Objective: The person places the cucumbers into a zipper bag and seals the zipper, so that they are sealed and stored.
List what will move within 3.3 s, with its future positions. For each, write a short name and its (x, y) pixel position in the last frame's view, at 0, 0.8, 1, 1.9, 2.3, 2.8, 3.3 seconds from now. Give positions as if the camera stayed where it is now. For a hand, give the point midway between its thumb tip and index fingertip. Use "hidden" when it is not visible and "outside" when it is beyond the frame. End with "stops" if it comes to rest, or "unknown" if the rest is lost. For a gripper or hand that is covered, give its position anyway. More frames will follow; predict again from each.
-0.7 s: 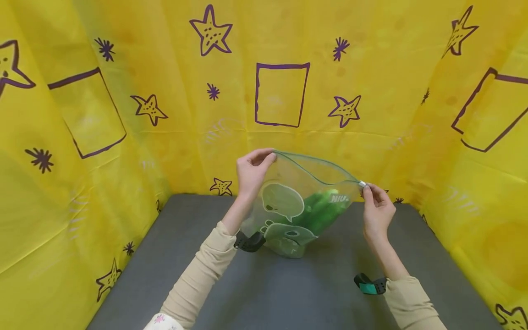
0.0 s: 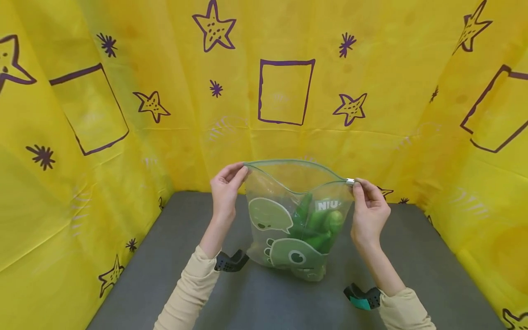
translucent green zipper bag with cucumbers: (295, 220) (289, 223) (291, 222) (291, 229) (294, 231) (296, 232) (307, 259)
left hand: (242, 166) (339, 186) (337, 190) (289, 185) (272, 179) (237, 175) (231, 195)
right hand: (355, 182) (339, 191) (336, 193) (341, 198) (349, 195) (366, 197) (393, 206)

